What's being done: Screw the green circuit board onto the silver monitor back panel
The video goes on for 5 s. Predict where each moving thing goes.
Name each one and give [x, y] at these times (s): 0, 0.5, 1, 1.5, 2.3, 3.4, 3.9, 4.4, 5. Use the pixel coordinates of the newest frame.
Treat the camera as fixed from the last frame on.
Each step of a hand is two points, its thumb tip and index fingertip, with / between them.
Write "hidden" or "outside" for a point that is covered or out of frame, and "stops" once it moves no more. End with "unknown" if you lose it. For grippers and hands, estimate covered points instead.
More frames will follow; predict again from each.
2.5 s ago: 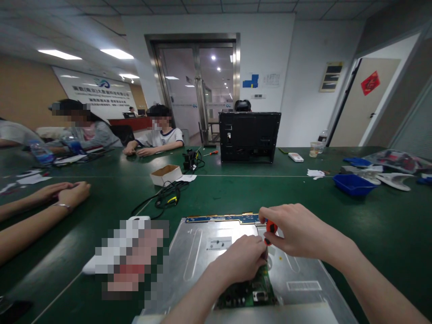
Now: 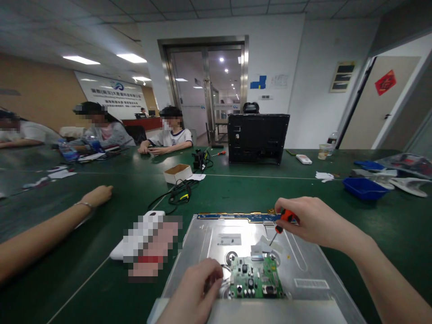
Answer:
red and black screwdriver: [281, 223] [264, 233] [258, 245] [255, 248] [252, 254] stops
left hand: [219, 280]/[222, 286] [227, 290]/[232, 298] unknown
right hand: [280, 221]/[279, 219] [260, 236]/[259, 229] [254, 253]/[251, 244] [251, 254]/[249, 247] [250, 259]/[247, 253] stops

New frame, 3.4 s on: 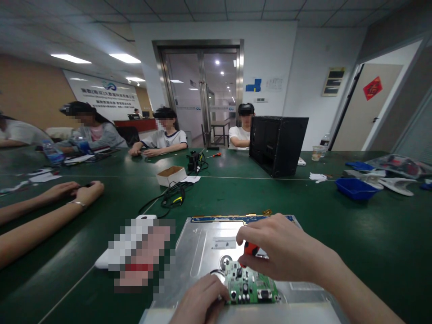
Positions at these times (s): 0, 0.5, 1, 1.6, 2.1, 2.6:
red and black screwdriver: [249, 253] [248, 253] [248, 254] [247, 255] [245, 259] [241, 262]
left hand: [221, 301]/[229, 310] [221, 300]/[230, 306] [216, 301]/[225, 298] [220, 300]/[226, 306] stops
right hand: [244, 261]/[242, 252] [243, 261]/[240, 252] [243, 262]/[241, 253] [243, 262]/[239, 253] [240, 273]/[240, 264] [238, 273]/[233, 264]

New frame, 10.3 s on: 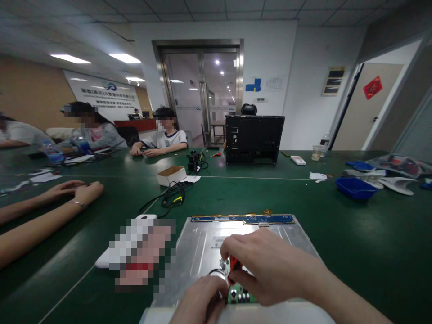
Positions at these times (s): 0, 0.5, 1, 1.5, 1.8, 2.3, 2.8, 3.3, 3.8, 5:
right hand: [235, 281]/[226, 265] [230, 281]/[226, 269] [223, 282]/[221, 271] [227, 282]/[225, 262] [235, 275]/[224, 260] [236, 278]/[226, 263] [228, 279]/[230, 265] [231, 282]/[226, 273] [232, 285]/[228, 272] [230, 276]/[232, 270]

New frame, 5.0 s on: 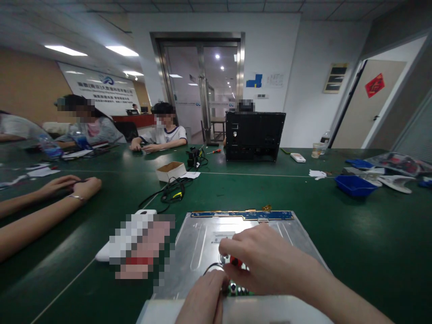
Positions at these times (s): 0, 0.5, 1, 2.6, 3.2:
right hand: [230, 269]/[232, 264] [233, 269]/[229, 259] [232, 277]/[229, 265] [221, 277]/[231, 268] [229, 274]/[232, 267]

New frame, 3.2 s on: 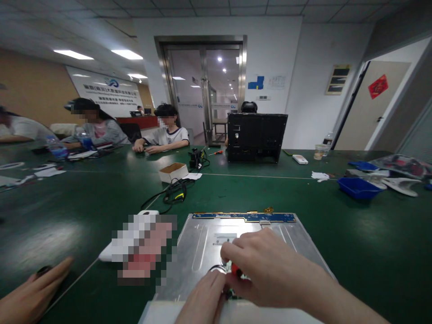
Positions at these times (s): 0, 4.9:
red and black screwdriver: [236, 270] [236, 260]
right hand: [231, 276]/[234, 269] [227, 270]/[227, 256]

